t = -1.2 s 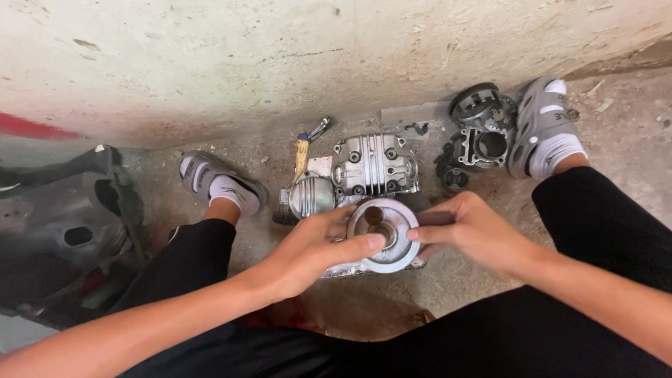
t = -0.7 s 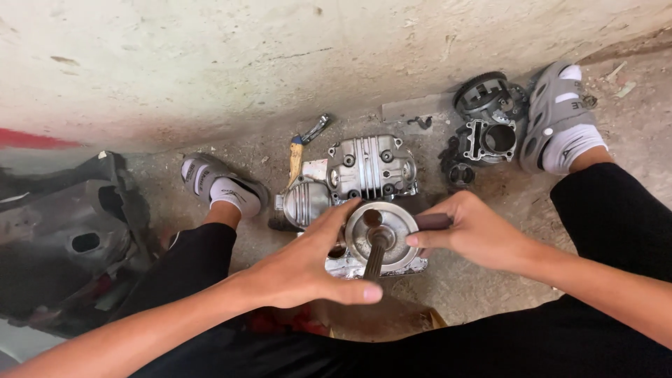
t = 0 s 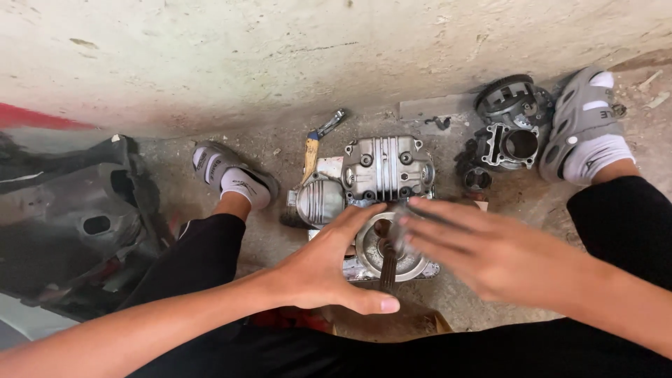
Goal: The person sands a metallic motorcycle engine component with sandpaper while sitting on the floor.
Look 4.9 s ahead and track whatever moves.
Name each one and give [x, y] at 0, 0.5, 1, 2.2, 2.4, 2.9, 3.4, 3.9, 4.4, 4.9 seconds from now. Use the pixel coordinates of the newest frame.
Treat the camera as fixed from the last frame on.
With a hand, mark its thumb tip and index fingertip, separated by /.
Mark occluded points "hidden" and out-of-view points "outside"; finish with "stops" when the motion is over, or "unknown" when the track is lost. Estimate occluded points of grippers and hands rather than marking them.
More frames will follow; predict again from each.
dark folded piece of sandpaper: [422, 215] [422, 221] [440, 239] [422, 275] [426, 245] [434, 242] [412, 237] [419, 233] [409, 267] [415, 246]
left hand: [389, 308]/[381, 206] [388, 302]/[376, 207] [393, 315]/[387, 207] [393, 309]/[386, 208] [395, 304]/[393, 213] [388, 287]/[392, 217] [390, 292]/[394, 224] [386, 284]/[384, 214] stops
right hand: [459, 251]/[411, 227] [461, 268]/[399, 235] [477, 283]/[417, 252] [468, 313]/[419, 276] [466, 285]/[417, 254] [468, 301]/[415, 254] [443, 286]/[404, 252] [452, 273]/[416, 244] [449, 291]/[410, 266] [445, 290]/[414, 264]

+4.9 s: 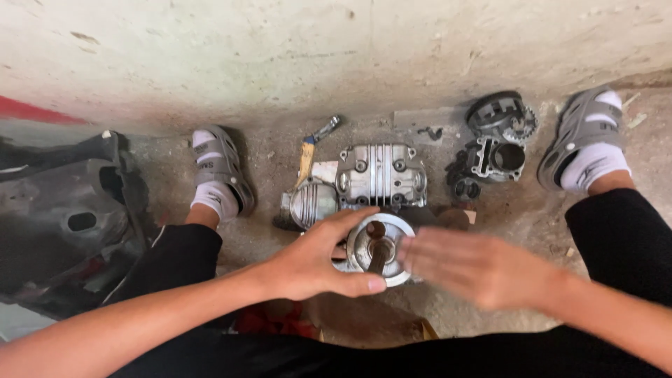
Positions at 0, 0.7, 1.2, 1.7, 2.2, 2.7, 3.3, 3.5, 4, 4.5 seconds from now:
dark folded piece of sandpaper: [410, 248] [413, 241] [402, 267] [409, 252] [411, 251] [405, 267] [413, 246] [408, 265] [410, 257] [410, 255]
left hand: [377, 287]/[379, 213] [377, 281]/[378, 213] [378, 286]/[379, 215] [376, 280]/[377, 212] [379, 287]/[379, 214] [377, 286]/[378, 213] [377, 290]/[378, 213] [382, 305]/[383, 213] [379, 282]/[381, 216] [383, 288]/[382, 216]
right hand: [437, 293]/[408, 265] [443, 279]/[409, 251] [430, 302]/[400, 283] [434, 270]/[407, 256] [435, 290]/[405, 271] [430, 286]/[407, 270] [446, 280]/[414, 255] [439, 305]/[409, 287] [435, 272]/[411, 261] [430, 290]/[404, 275]

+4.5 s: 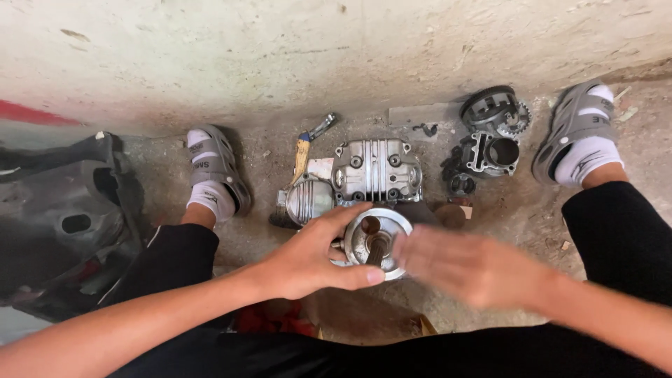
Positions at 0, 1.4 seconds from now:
dark folded piece of sandpaper: [403, 246] [406, 226]
right hand: [423, 280]/[398, 265] [436, 267]/[401, 240]

